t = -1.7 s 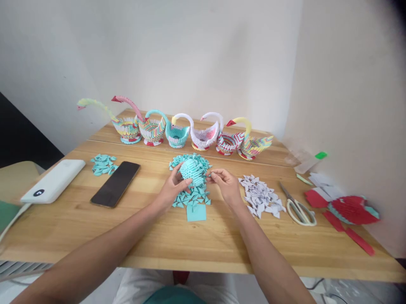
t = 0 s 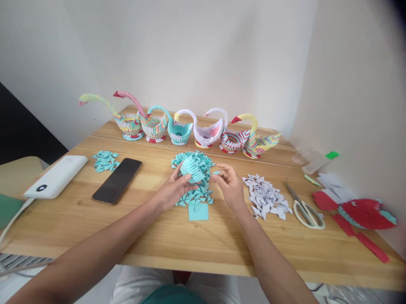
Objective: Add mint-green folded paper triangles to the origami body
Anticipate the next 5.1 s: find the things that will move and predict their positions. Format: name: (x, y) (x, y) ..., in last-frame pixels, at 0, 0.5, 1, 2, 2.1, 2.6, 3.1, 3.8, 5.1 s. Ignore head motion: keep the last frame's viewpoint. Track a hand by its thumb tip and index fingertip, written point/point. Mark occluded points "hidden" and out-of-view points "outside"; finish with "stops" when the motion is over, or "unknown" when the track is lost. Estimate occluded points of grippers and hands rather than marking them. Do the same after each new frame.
mint-green origami body: (192, 170) (194, 172) (195, 173) (198, 175) (198, 175) stops
mint-green folded paper triangle: (217, 173) (213, 174) (215, 177) (212, 177) (212, 178) stops
left hand: (192, 174)/(190, 163) (198, 181)/(190, 160) (199, 182)/(191, 161) (200, 185)/(193, 161) (200, 186)/(193, 161) stops
right hand: (213, 175)/(215, 168) (215, 174)/(214, 176) (216, 172)/(214, 178) (214, 175)/(209, 176) (213, 176)/(210, 177) (213, 179)/(212, 180) stops

